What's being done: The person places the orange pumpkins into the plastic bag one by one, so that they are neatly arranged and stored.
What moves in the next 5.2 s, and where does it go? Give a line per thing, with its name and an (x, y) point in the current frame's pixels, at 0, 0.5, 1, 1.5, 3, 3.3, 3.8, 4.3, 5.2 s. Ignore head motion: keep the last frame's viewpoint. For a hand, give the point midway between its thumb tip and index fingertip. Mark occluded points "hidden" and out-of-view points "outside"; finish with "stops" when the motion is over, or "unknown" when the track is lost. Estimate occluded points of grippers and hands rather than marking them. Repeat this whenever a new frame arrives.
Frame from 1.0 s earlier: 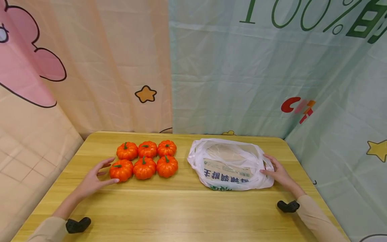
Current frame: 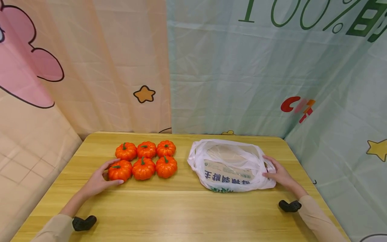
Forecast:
small orange pumpkin: (120, 171) (121, 171) (118, 171) (116, 167) (172, 158) (184, 157) (202, 157) (216, 157) (235, 156)
left hand: (119, 171) (120, 171) (117, 170) (115, 166) (173, 157) (186, 157) (205, 156) (218, 157) (237, 156)

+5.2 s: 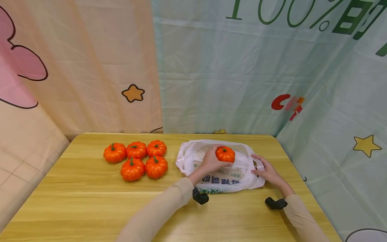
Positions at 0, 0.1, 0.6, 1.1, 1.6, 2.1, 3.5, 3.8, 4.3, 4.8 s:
small orange pumpkin: (225, 155) (227, 155) (233, 156) (236, 157) stops
left hand: (227, 155) (230, 155) (235, 156) (238, 156) (239, 156) (235, 157) (227, 155) (218, 153) (197, 149) (170, 148)

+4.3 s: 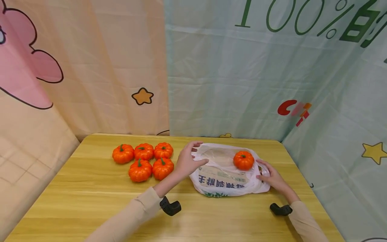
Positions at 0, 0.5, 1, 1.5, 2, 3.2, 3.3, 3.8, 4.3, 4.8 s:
left hand: (204, 152) (177, 150) (148, 147) (129, 153) (120, 152) (119, 153) (119, 153) (119, 154) (117, 154) (116, 151)

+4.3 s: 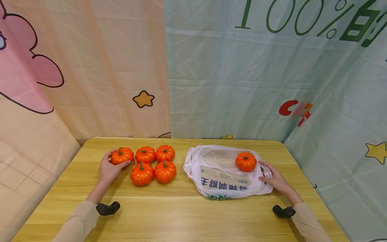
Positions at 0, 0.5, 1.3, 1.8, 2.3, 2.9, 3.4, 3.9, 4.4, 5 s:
small orange pumpkin: (122, 157) (122, 154) (128, 152) (143, 151) (161, 150) (182, 151) (199, 151) (212, 154) (221, 157) (225, 160)
left hand: (118, 157) (118, 154) (124, 152) (139, 150) (159, 149) (180, 151) (197, 151) (212, 154) (221, 156) (226, 160)

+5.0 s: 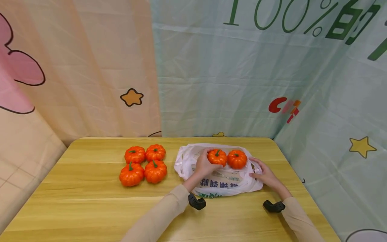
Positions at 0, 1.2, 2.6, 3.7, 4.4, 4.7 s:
left hand: (217, 158) (215, 158) (205, 159) (164, 162) (129, 166) (125, 169)

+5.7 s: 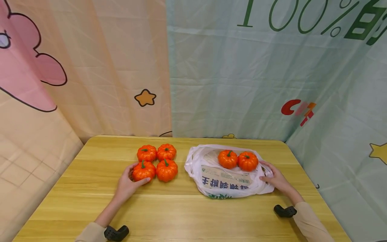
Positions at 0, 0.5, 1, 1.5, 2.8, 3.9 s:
small orange pumpkin: (144, 171) (144, 172) (140, 174) (143, 170) (192, 166) (209, 156)
left hand: (141, 171) (140, 172) (137, 173) (139, 170) (190, 165) (209, 155)

